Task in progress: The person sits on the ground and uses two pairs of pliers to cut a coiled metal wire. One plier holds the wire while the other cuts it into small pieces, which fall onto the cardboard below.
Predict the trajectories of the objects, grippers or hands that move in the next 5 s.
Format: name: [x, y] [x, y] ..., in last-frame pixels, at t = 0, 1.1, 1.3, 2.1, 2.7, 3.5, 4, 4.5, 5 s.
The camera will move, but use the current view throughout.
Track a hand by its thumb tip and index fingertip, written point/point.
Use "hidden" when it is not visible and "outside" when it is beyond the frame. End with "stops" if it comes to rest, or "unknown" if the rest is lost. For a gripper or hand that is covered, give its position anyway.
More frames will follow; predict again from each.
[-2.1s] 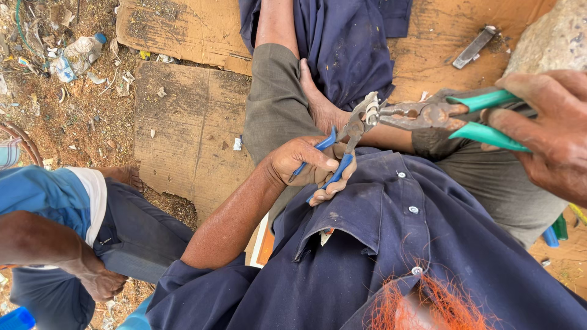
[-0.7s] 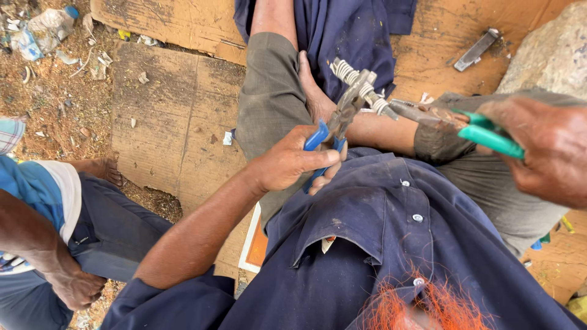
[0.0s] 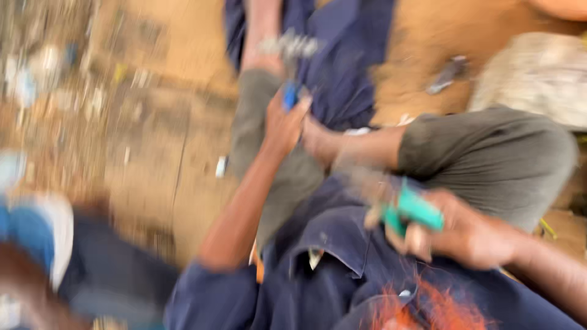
blue-handled pliers: [290, 84] [352, 106] [356, 104] [331, 125] [330, 129] [330, 138] [342, 120] stops
green-handled pliers: [390, 200] [403, 97] [401, 98] [420, 158] [429, 129] [416, 131] [406, 160] [435, 117] [428, 111]
metal rod with coiled white wire: [290, 45] [343, 71] [346, 72] [353, 96] [348, 98] [346, 104] [361, 93] [354, 84] [355, 88]
left hand: [312, 97]/[306, 95] [377, 121]/[371, 124] [384, 118]/[377, 122] [321, 146]/[329, 131] [331, 166]/[331, 157] [330, 176]/[333, 165] [330, 131]/[339, 112] [336, 150]/[334, 141] [334, 155]/[333, 146]
right hand: [406, 244]/[377, 224] [404, 130]/[414, 110] [401, 130]/[413, 112] [454, 175]/[444, 198] [448, 162]/[446, 136] [444, 158]/[432, 153] [434, 175]/[430, 201] [462, 148]/[459, 125] [468, 132]/[456, 110]

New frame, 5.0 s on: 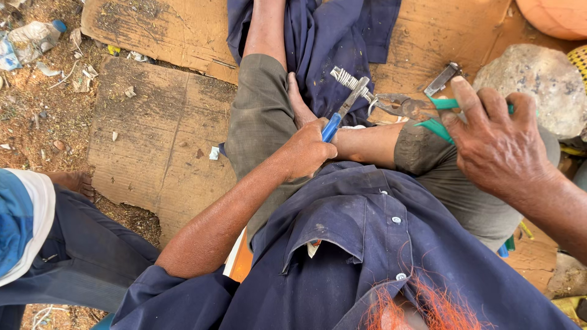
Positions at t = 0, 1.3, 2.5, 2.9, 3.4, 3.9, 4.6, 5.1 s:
blue-handled pliers: [339, 115] [343, 103] [347, 123] [346, 120] [339, 101] [340, 121] [337, 128] [333, 129]
green-handled pliers: [426, 112] [436, 125] [429, 121] [419, 141] [407, 144] [419, 116] [407, 151] [413, 155]
metal rod with coiled white wire: [354, 85] [358, 68] [361, 97] [362, 85] [351, 63] [349, 81] [356, 99] [354, 97]
left hand: [330, 152]/[329, 142] [332, 132]/[334, 124] [344, 159]/[337, 157] [345, 155]/[346, 142] [342, 120]/[341, 107] [344, 150]/[346, 147] [329, 142]/[329, 123] [325, 150]/[326, 128]
right hand: [463, 134]/[452, 112] [442, 160]/[446, 135] [465, 135]/[473, 129] [428, 163]/[420, 180] [408, 174]/[394, 173] [439, 146]/[437, 125] [414, 185]/[419, 182] [434, 189]/[419, 196]

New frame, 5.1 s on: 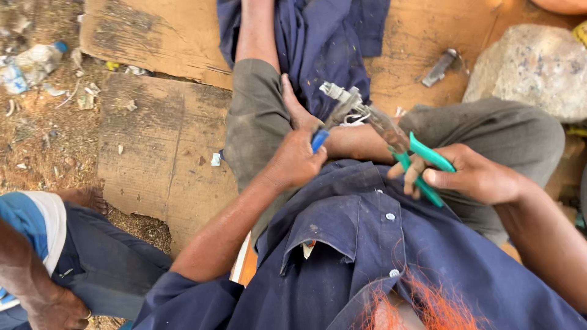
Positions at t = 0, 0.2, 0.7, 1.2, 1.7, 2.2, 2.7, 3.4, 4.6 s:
blue-handled pliers: [327, 130] [332, 128] [331, 145] [329, 150] [337, 147] [338, 118] [350, 120] [372, 120] [364, 130]
green-handled pliers: [405, 150] [412, 142] [408, 131] [403, 134] [406, 156] [402, 150] [428, 157] [427, 148] [419, 156]
metal rod with coiled white wire: [345, 97] [345, 94] [345, 110] [343, 121] [355, 112] [355, 97] [380, 93] [387, 90] [381, 102]
left hand: [320, 151]/[320, 129] [331, 159]/[330, 145] [336, 172]/[333, 167] [334, 180]/[331, 177] [341, 177]/[341, 166] [338, 124]/[338, 96] [344, 134]/[344, 110] [376, 154]/[369, 152] [364, 149]/[362, 130]
right hand: [427, 184]/[415, 191] [420, 182]/[414, 166] [440, 161]/[417, 130] [439, 155]/[425, 136] [422, 190]/[420, 204] [429, 171]/[421, 197] [453, 176]/[452, 202] [458, 172]/[430, 190] [443, 171]/[435, 193]

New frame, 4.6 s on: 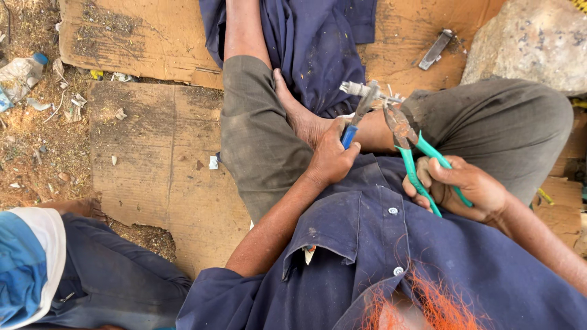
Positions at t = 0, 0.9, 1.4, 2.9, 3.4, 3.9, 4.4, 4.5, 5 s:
blue-handled pliers: [354, 123] [339, 130] [331, 132] [352, 80] [357, 91] [340, 89] [350, 111] [348, 113] [345, 115]
green-handled pliers: [411, 147] [404, 136] [395, 132] [396, 126] [439, 112] [416, 94] [414, 94] [413, 98] [406, 106]
metal rod with coiled white wire: [369, 93] [347, 91] [342, 94] [359, 51] [368, 60] [344, 57] [359, 76] [356, 79] [350, 85]
left hand: [356, 142]/[352, 123] [358, 151]/[357, 148] [356, 146]/[350, 143] [351, 100]/[305, 66] [352, 115]/[341, 103] [353, 113]/[352, 115] [355, 141]/[350, 139] [353, 143]/[348, 140] [350, 146]/[347, 140]
right hand: [435, 161]/[429, 182] [422, 159]/[409, 173] [406, 154]/[401, 163] [401, 163]/[412, 157] [444, 151]/[450, 158] [445, 132]/[446, 108] [442, 129]/[437, 99] [445, 131]/[434, 102] [422, 136]/[430, 116]

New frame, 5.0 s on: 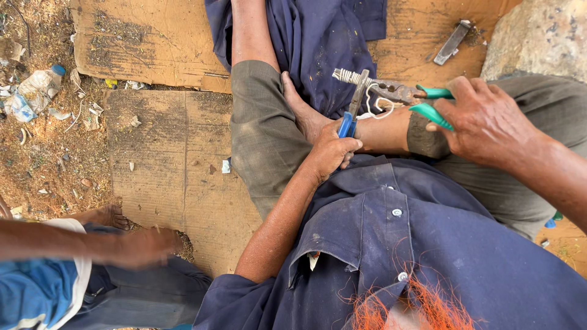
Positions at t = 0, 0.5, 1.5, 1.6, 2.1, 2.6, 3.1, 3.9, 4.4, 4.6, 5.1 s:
blue-handled pliers: [351, 114] [348, 122] [330, 99] [328, 98] [323, 121] stops
green-handled pliers: [416, 99] [413, 99] [373, 105] [371, 106] [376, 114] [380, 107] [361, 123] [355, 128] [352, 132] [352, 134] [357, 130]
metal rod with coiled white wire: [358, 80] [356, 92] [335, 64] [332, 64] [335, 78] [352, 74] [312, 97] [302, 98] [296, 88] [310, 91] [321, 95]
loose bent piece of white wire: hidden hidden hidden hidden hidden hidden hidden [334, 112] [322, 93] [333, 97] [345, 97]
left hand: [359, 142]/[356, 136] [353, 153]/[352, 152] [338, 116]/[323, 106] [340, 116]/[322, 101] [334, 125]/[311, 107] [339, 138]/[327, 131] [282, 88]/[303, 107] [299, 103]/[310, 109] [297, 97]/[306, 95] [311, 102]/[315, 97] [324, 106]/[319, 97]
right hand: [433, 130]/[442, 109] [454, 115]/[435, 100] [368, 136]/[372, 135] [370, 138]/[373, 138] [372, 135]/[379, 145] [374, 126]/[376, 134] [368, 152]/[374, 156] [359, 154]/[353, 138] [362, 161]/[352, 155] [363, 161]/[353, 159] [366, 156]/[352, 158]

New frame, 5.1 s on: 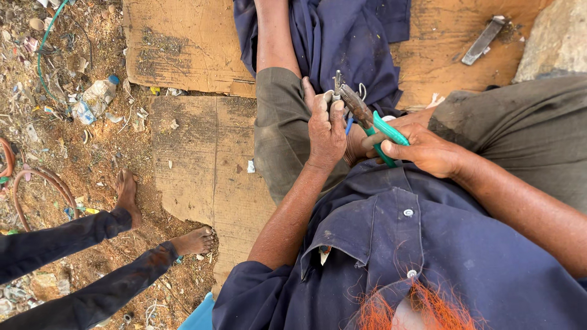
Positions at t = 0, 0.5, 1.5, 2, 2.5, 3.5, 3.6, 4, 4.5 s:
green-handled pliers: [374, 125] [376, 114] [371, 115] [370, 119] [363, 111] [384, 43] stops
metal rod with coiled white wire: [337, 90] [348, 95] [353, 98] [350, 101] [339, 92] [336, 86] [340, 85] [342, 93] [365, 98]
loose bent piece of white wire: [361, 92] [366, 95] [369, 97] [368, 96] [370, 90] [373, 96] [379, 90] hidden hidden
left hand: [339, 102]/[335, 92] [352, 110]/[347, 102] [351, 110]/[351, 108] [351, 109]/[350, 106] [338, 97]/[337, 94] [337, 93]/[347, 91] [339, 94]/[349, 92] [340, 99]/[351, 99] [355, 107]/[372, 102]
right hand: [383, 153]/[369, 153] [382, 131]/[360, 132] [373, 135]/[372, 145] [376, 155]/[382, 154] [371, 143]/[372, 128] [380, 89]/[379, 84] [381, 86]/[385, 81] outside [387, 71]/[381, 64]

